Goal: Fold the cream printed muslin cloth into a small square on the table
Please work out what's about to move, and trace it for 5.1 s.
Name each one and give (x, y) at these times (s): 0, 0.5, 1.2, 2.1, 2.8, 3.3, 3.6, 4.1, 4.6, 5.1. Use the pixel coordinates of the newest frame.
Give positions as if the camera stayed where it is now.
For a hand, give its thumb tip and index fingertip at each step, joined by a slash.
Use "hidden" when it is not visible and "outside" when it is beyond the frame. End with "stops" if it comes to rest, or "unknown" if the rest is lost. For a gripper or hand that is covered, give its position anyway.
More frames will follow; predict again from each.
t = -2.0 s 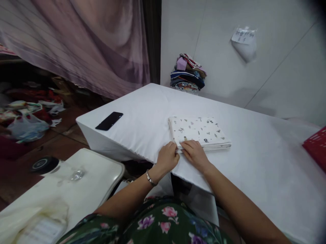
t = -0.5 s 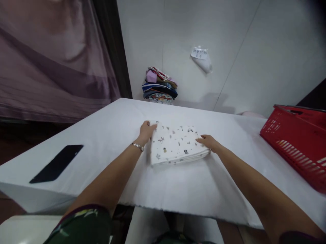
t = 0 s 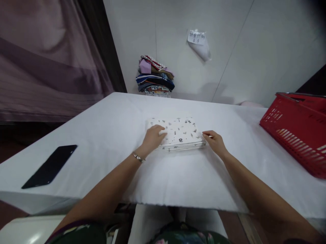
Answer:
left hand: (165, 133)/(165, 130) (182, 144)/(181, 146) (181, 147)/(182, 144) (181, 147)/(183, 143) (182, 148)/(183, 146) (183, 145)/(182, 147) (183, 144)/(181, 147) (185, 149)/(182, 147) (184, 145)/(182, 147) (180, 148)/(183, 145)
right hand: (204, 134)/(202, 134) (202, 141)/(199, 138) (204, 144)/(200, 142) stops

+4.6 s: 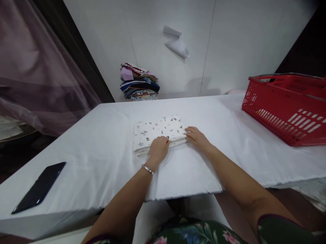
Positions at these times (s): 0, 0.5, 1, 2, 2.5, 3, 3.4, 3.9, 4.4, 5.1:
left hand: (169, 142)/(168, 144) (167, 145)/(169, 142) (155, 148)/(158, 146) (157, 147)/(157, 146) (151, 139)/(150, 142) (151, 140)/(148, 134) (151, 139)/(148, 134) (148, 127)/(143, 124) (139, 133)/(132, 132) (136, 137)/(129, 132)
right hand: (187, 137)/(184, 136) (188, 136)/(185, 137) (189, 138)/(187, 138) (182, 140)/(178, 138) (182, 141)/(179, 142) (167, 129)/(166, 123) (170, 129)/(172, 123) (169, 129)/(171, 122) (178, 128)/(180, 121) (179, 139)/(184, 132)

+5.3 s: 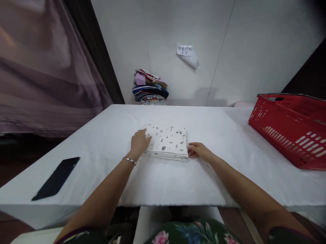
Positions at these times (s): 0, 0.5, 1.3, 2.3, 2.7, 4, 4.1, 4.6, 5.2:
left hand: (151, 137)/(147, 131) (186, 145)/(180, 144) (181, 144)/(179, 146) (183, 144)/(180, 145) (183, 146)/(179, 144) (188, 159)/(185, 149) (186, 161)/(183, 150) (184, 159)/(184, 156) (175, 156)/(175, 155)
right hand: (188, 147)/(187, 144) (186, 148)/(186, 146) (184, 147)/(185, 148) (185, 146)/(187, 148) (187, 152)/(185, 152) (189, 149)/(187, 148) (189, 148)/(188, 149) (187, 148)/(190, 154) (187, 153)/(190, 157)

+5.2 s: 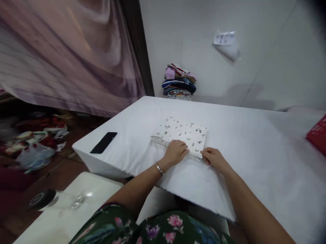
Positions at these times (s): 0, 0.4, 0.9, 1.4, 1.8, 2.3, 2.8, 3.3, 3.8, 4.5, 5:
cream printed muslin cloth: (180, 136) (180, 136) (180, 136) (180, 136) (180, 136) (181, 136) (180, 136) (179, 138) (191, 142) (191, 143) (189, 143)
left hand: (188, 151)/(189, 150) (154, 140)/(156, 135) (151, 137)/(154, 134) (151, 138)/(154, 135) (164, 133)/(162, 127) (160, 133)/(157, 128) (161, 131)/(157, 133) (160, 131)/(157, 133) (169, 149)/(166, 151) (162, 136)/(163, 135) (163, 132)/(166, 128)
right hand: (201, 151)/(204, 156) (196, 156)/(193, 151) (195, 157)/(192, 156) (195, 157)/(191, 156) (196, 157)/(191, 157) (195, 155)/(193, 157) (198, 148)/(201, 142) (196, 145)/(204, 136) (212, 141)/(217, 132) (193, 146)/(194, 139) (190, 135)/(192, 129)

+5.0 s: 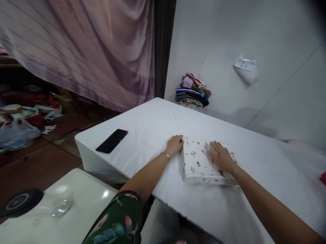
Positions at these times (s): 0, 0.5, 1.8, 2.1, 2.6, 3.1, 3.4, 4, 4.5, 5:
cream printed muslin cloth: (208, 160) (207, 160) (206, 160) (204, 161) (207, 160) (211, 160) stops
left hand: (181, 142)/(183, 137) (179, 138)/(182, 139) (201, 159)/(201, 148) (201, 162)/(198, 150) (201, 162)/(198, 150) (210, 173)/(208, 168) (211, 178)/(206, 176) (209, 177)/(206, 177) stops
right hand: (210, 151)/(211, 144) (211, 150)/(212, 144) (210, 149)/(211, 143) (211, 148)/(213, 142) (226, 157)/(227, 151) (253, 175)/(248, 180) (251, 174)/(250, 181) (252, 178)/(250, 182) (253, 178)/(252, 182) (251, 181)/(249, 184)

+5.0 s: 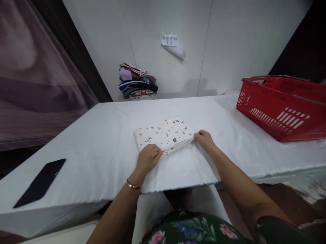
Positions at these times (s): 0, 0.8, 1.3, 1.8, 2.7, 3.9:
left hand: (162, 151)/(161, 153) (162, 153)/(161, 156) (164, 157)/(164, 156) (166, 144)/(164, 137) (167, 149)/(166, 139) (167, 148)/(166, 139)
right hand: (196, 135)/(196, 137) (196, 135)/(196, 138) (187, 139)/(183, 131) (182, 149)/(177, 139) (176, 121)/(180, 123) (182, 126)/(188, 129)

